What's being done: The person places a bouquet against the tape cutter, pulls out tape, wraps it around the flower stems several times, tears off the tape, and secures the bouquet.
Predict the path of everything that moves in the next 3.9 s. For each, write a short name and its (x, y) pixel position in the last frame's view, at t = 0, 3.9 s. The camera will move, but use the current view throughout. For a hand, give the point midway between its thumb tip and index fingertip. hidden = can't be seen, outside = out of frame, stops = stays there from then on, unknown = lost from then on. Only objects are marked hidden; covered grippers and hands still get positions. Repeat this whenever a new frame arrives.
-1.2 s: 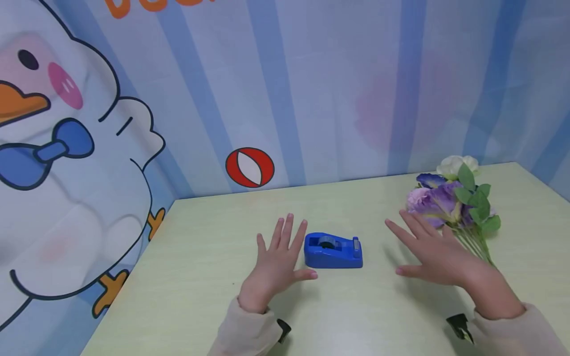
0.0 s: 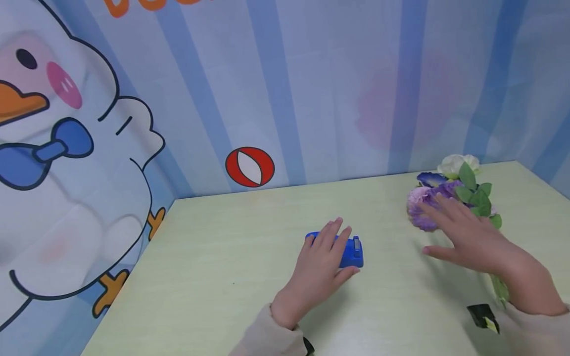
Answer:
left hand: (349, 242) (465, 263)

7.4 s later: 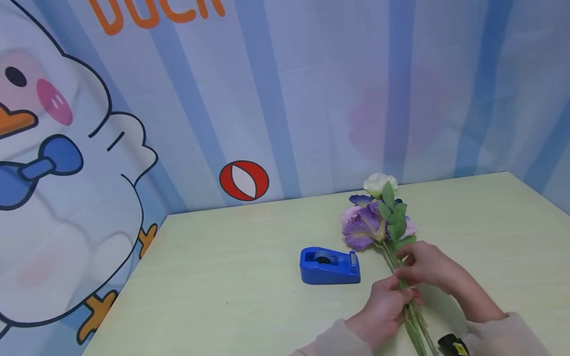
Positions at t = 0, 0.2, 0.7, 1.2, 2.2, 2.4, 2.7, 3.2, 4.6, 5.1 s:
bouquet of artificial flowers: (381, 233) (379, 233) (375, 233) (371, 233) (373, 234) (373, 234) (373, 232) (374, 231) (363, 223) (363, 223)
left hand: (406, 277) (403, 278) (399, 280) (391, 279) (391, 272) (392, 269) (379, 248) (345, 239) (326, 255) (326, 255)
right hand: (388, 259) (385, 261) (382, 262) (377, 262) (377, 261) (377, 262) (378, 262) (378, 263) (372, 252) (339, 249)

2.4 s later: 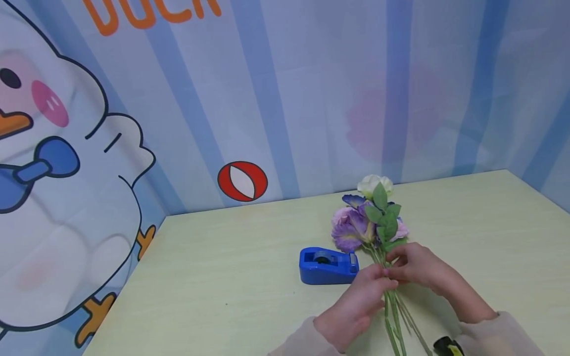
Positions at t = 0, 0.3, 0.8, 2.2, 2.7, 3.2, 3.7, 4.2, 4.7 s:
bouquet of artificial flowers: (372, 234) (372, 233) (374, 232) (359, 225) stops
left hand: (391, 269) (378, 248) (344, 239) (325, 255) stops
right hand: (376, 261) (377, 262) (377, 263) (371, 252) (338, 250) stops

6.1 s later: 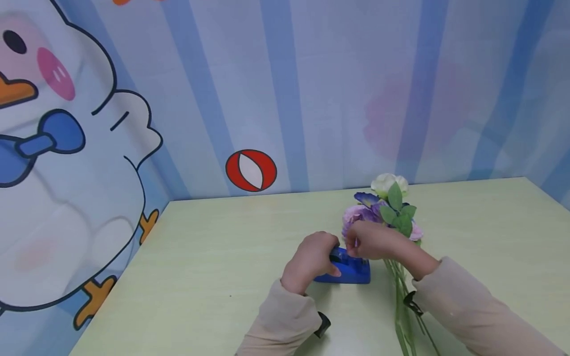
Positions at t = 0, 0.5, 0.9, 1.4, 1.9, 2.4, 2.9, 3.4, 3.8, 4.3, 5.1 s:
bouquet of artificial flowers: (387, 220) (387, 220) (387, 220) (387, 220) (387, 220) (387, 220) (387, 220) (387, 220) (387, 220) (387, 220) (396, 228)
strip of clear tape: hidden (354, 255) (370, 256) (384, 260) (386, 260) (384, 259) hidden hidden hidden hidden hidden
left hand: (335, 256) (335, 254) (335, 254) (334, 254) (335, 254) (335, 256) (336, 257) (359, 243) (395, 283) (390, 284) (400, 278)
right hand: (346, 249) (357, 249) (380, 250) (388, 252) (392, 251) (396, 255) (395, 260) (397, 260) (403, 256) stops

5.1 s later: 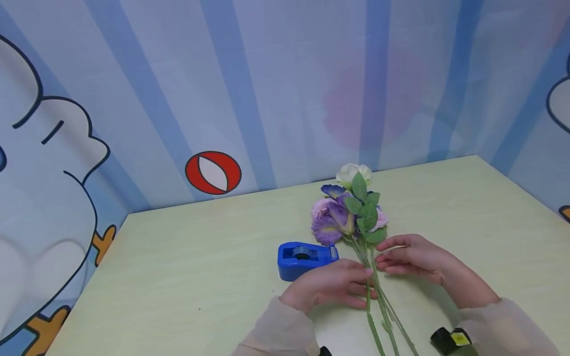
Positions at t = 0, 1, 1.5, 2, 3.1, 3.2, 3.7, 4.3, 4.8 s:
bouquet of artificial flowers: (354, 226) (356, 222) (359, 222) (361, 220) (363, 218) stops
strip of clear tape: hidden (359, 259) (358, 257) (356, 254) (365, 249) (365, 250) (368, 253) stops
left hand: (368, 268) (374, 269) (377, 271) (377, 275) (378, 271) (378, 271) stops
right hand: (369, 247) (367, 246) (370, 246) (366, 244) (364, 238) (365, 237) (368, 236) (365, 234) (362, 234)

